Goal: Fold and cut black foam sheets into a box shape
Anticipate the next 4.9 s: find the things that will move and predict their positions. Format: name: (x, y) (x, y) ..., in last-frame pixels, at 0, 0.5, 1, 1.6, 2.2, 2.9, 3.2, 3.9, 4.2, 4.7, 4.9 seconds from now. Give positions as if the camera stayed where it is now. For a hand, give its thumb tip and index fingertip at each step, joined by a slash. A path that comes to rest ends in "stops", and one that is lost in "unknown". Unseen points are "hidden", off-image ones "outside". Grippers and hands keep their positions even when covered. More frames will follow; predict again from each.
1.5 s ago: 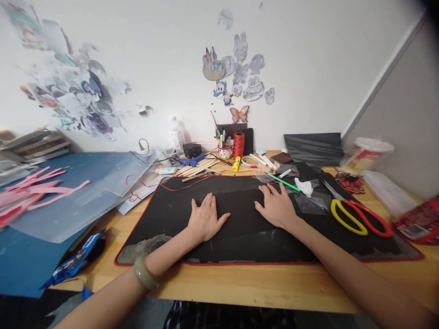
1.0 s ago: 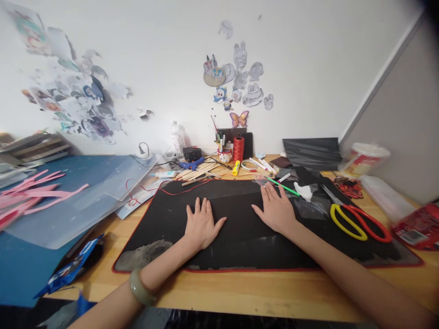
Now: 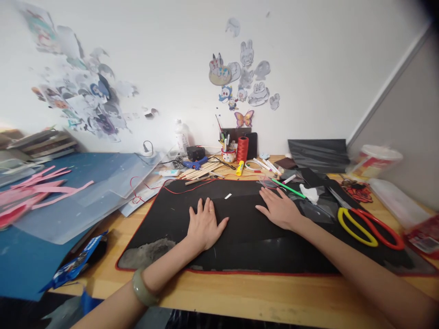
black foam sheet: (243, 219) (240, 220) (238, 219) (239, 214) (237, 197) (236, 195) (237, 198) (245, 209) (251, 210) (279, 211) (273, 218)
small white paper scrap: (228, 196) (236, 186) stops
left hand: (226, 217)/(213, 201) (225, 216)/(212, 201) (223, 213)/(207, 201) (239, 190)/(242, 182) (252, 182)/(255, 180) (251, 183)/(254, 184) (248, 186)/(252, 187) (266, 181)/(273, 183) (269, 177)/(274, 181) (231, 186)/(229, 191) (228, 185)/(225, 193)
right hand: (258, 207)/(258, 193) (241, 208)/(237, 197) (253, 202)/(252, 190) (252, 184)/(253, 181) (264, 177)/(265, 181) (270, 180)/(271, 183) (271, 184)/(269, 190) (279, 172)/(271, 178) (280, 171)/(279, 178) (315, 163)/(315, 171) (318, 172)/(317, 180)

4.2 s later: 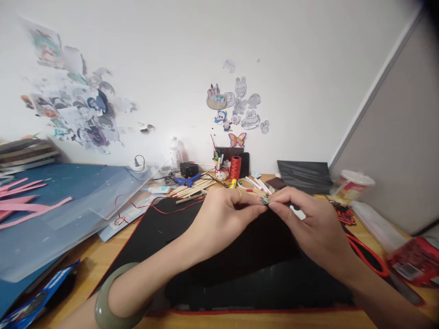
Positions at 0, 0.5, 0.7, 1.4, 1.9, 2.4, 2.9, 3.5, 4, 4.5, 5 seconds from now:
black foam sheet: (246, 241) (272, 240) (267, 247) (244, 236) (240, 233) (241, 235) (242, 232) (239, 233) (236, 227) (251, 260) (250, 254)
left hand: (262, 207)/(267, 211) (225, 212)/(223, 216) (222, 211)/(219, 218) (220, 263)/(223, 262) (220, 266)/(232, 249) (221, 262)/(234, 251) (212, 265)/(231, 266) (218, 224)/(216, 210) (210, 212)/(214, 201) (212, 323)/(223, 316) (215, 249)/(225, 232)
right hand: (273, 201)/(272, 207) (303, 192)/(304, 200) (307, 200)/(306, 208) (293, 245)/(277, 242) (250, 288)/(236, 262) (290, 267)/(279, 249) (289, 273)/(276, 252) (266, 224)/(263, 213) (263, 221)/(265, 202) (289, 263)/(290, 268) (309, 277)/(288, 281)

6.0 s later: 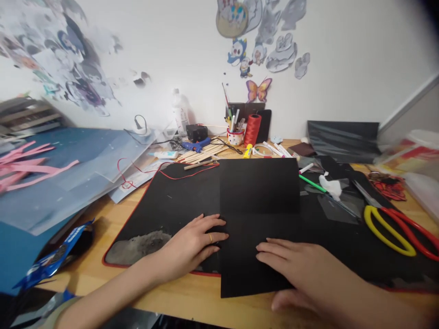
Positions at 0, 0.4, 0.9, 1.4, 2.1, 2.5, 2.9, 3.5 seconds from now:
black foam sheet: (262, 222) (254, 213) (256, 211) (254, 205) (253, 202) stops
left hand: (216, 246)/(230, 239) (215, 247)/(228, 243) (213, 249)/(220, 235) (218, 247)/(230, 231) (220, 240)/(229, 228) (218, 237)/(228, 228) (217, 236)/(228, 229) (218, 231)/(228, 225)
right hand: (267, 306)/(258, 258) (257, 222)/(262, 219) (251, 218)/(258, 224) (249, 216)/(256, 223) (248, 214)/(256, 221) stops

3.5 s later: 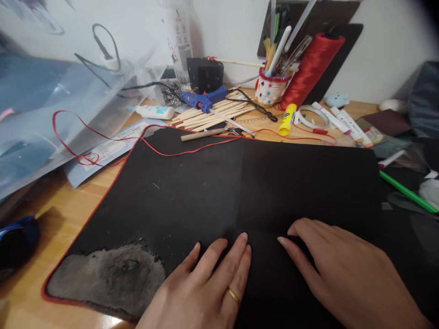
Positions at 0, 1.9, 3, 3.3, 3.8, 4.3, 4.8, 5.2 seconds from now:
black foam sheet: (309, 228) (292, 229) (292, 225) (288, 227) (284, 224) (287, 225) (286, 227) (290, 226)
right hand: (289, 238)/(296, 249) (396, 271)/(387, 272) (362, 298)/(344, 256) (312, 294)/(292, 250) (368, 316)/(332, 264) outside/(337, 288) outside/(334, 278) outside/(337, 279)

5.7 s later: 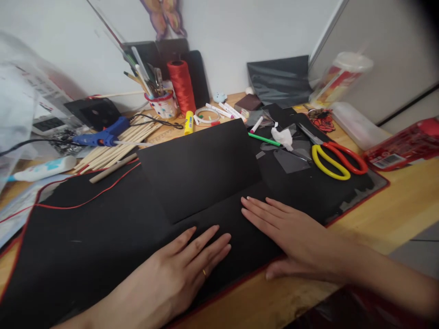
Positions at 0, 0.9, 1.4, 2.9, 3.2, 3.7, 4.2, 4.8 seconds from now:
black foam sheet: (214, 201) (212, 203) (217, 204) (224, 175) (244, 187) (248, 203) hidden (179, 181)
left hand: (206, 268)/(229, 249) (153, 289)/(193, 272) (149, 298)/(195, 277) (236, 211)/(234, 192) (229, 174)/(231, 179) unknown
right hand: (267, 277)/(244, 213) outside/(200, 267) (286, 258)/(265, 233) (284, 189)/(270, 185) (291, 175)/(272, 168) unknown

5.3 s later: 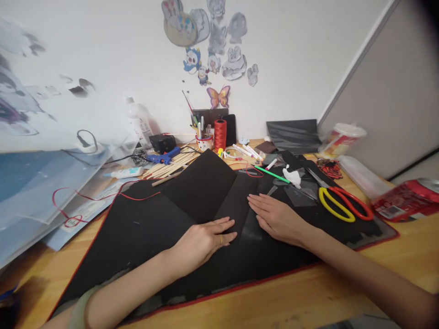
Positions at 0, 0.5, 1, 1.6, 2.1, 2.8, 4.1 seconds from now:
black foam sheet: (211, 196) (211, 197) (209, 194) (207, 195) (212, 202) (216, 199) (220, 200)
scissors with red and yellow handles: (335, 196) (335, 196) (335, 196) (336, 195) (262, 193) (266, 188) (279, 169)
left hand: (228, 243)/(239, 236) (230, 243)/(235, 228) (228, 246)/(235, 237) (232, 237)/(243, 225) (225, 235)/(235, 231) stops
right hand: (258, 216)/(246, 205) (248, 257)/(234, 241) (285, 209)/(275, 201) (339, 203)/(343, 198) (253, 201)/(252, 199) (254, 200)/(258, 198) (271, 178)/(271, 178)

